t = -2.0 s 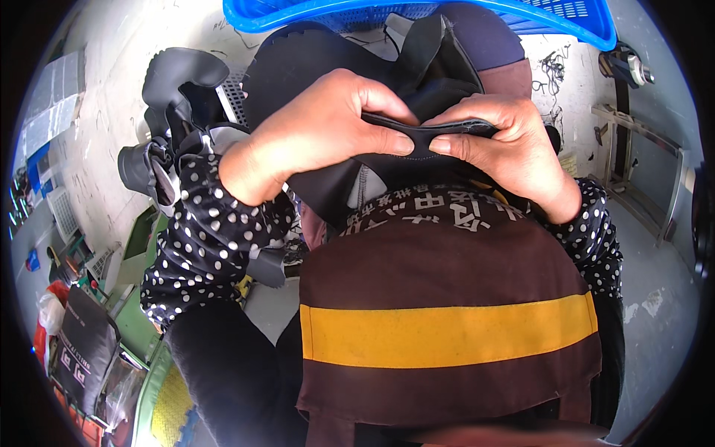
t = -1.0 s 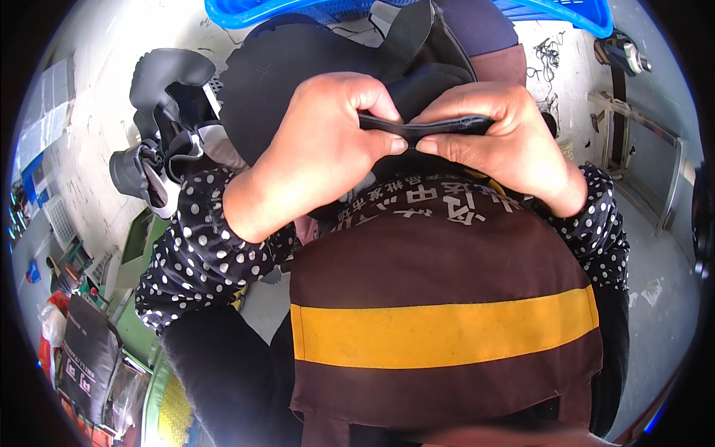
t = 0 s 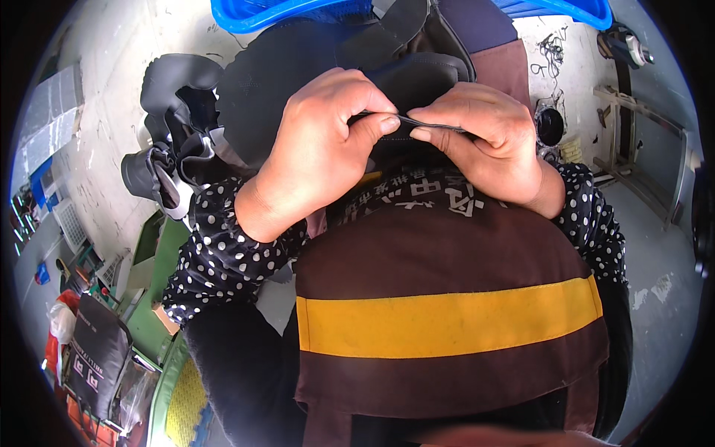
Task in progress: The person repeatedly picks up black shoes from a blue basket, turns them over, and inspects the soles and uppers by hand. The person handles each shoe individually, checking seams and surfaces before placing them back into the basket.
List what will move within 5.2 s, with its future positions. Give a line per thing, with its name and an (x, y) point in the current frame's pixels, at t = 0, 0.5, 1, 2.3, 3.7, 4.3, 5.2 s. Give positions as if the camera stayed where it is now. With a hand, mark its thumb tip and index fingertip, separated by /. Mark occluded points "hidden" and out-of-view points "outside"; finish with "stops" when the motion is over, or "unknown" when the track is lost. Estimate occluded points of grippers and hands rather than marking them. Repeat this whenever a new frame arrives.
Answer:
black leather shoe upper: (385, 80) (381, 86) (355, 81) (385, 68) (387, 67) (398, 65) (410, 51)
left hand: (385, 118)/(383, 112) (368, 123)/(362, 111) (353, 124)/(344, 108) (379, 115)/(382, 99) (286, 64)/(277, 37) (304, 50)/(297, 22) (379, 110)/(367, 82)
right hand: (421, 133)/(411, 114) (427, 113)/(428, 103) (402, 115)/(405, 99) (447, 81)/(447, 76) (452, 93)/(444, 79) (442, 116)/(429, 88) (447, 99)/(450, 85)

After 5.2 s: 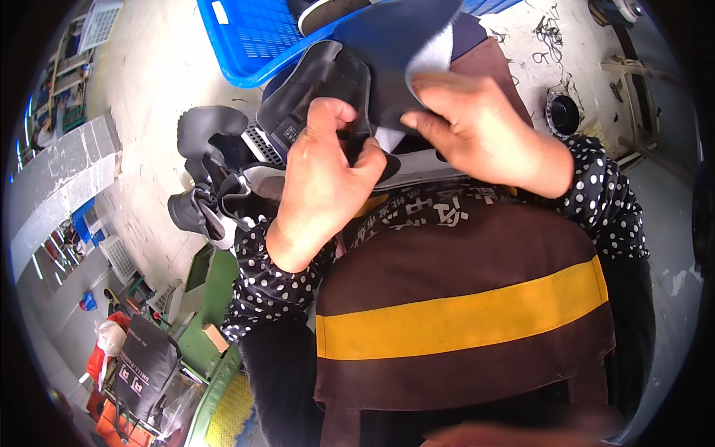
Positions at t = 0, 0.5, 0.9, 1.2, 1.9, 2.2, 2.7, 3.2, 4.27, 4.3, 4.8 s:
black leather shoe upper: (374, 84) (378, 83) (364, 103) (346, 104) (360, 114) (363, 120) (376, 107) (382, 84) (390, 38) (389, 39) (387, 49)
left hand: (365, 139)/(347, 118) (389, 155)/(371, 134) (393, 209)/(367, 143) (385, 193)/(346, 142) (399, 197)/(398, 181) (402, 199)/(404, 160) (402, 195)/(387, 148) (352, 135)/(355, 96) (353, 81)/(363, 54) (350, 82)/(363, 54) (365, 110)/(375, 74)
right hand: (414, 118)/(412, 105) (451, 46)/(431, 45) (429, 89)/(413, 99) (418, 173)/(381, 164) (407, 140)/(395, 125) (356, 84)/(326, 49) (426, 119)/(418, 106) (423, 68)/(377, 50) (429, 47)/(417, 34) (427, 46)/(415, 34) (421, 56)/(427, 53)

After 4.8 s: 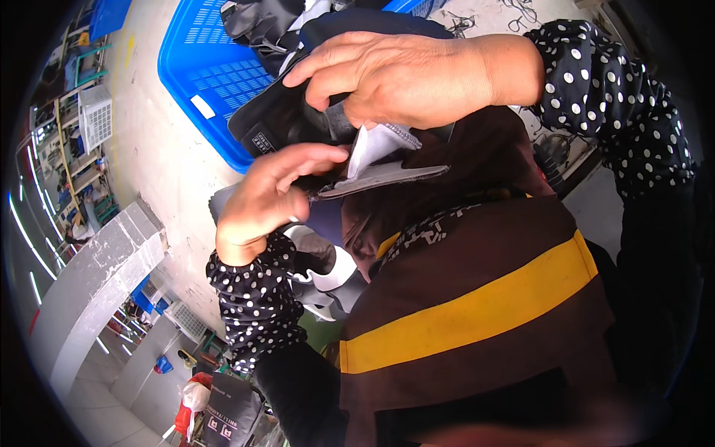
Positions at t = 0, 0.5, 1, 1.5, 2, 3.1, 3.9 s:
black leather shoe upper: (341, 123) (348, 122) (342, 109) (352, 105) (337, 114) (358, 41) (373, 40)
left hand: (341, 190)/(342, 146) (345, 145)/(332, 151) (329, 146)/(328, 149) (338, 151)/(336, 153) (339, 148)/(341, 145) (358, 86)/(376, 72) (357, 92)/(381, 75)
right hand: (373, 116)/(378, 109) (349, 107)/(349, 100) (340, 105)/(338, 96) (404, 129)/(412, 125) (365, 120)/(345, 123) (420, 54)/(379, 48) (427, 59)/(387, 46)

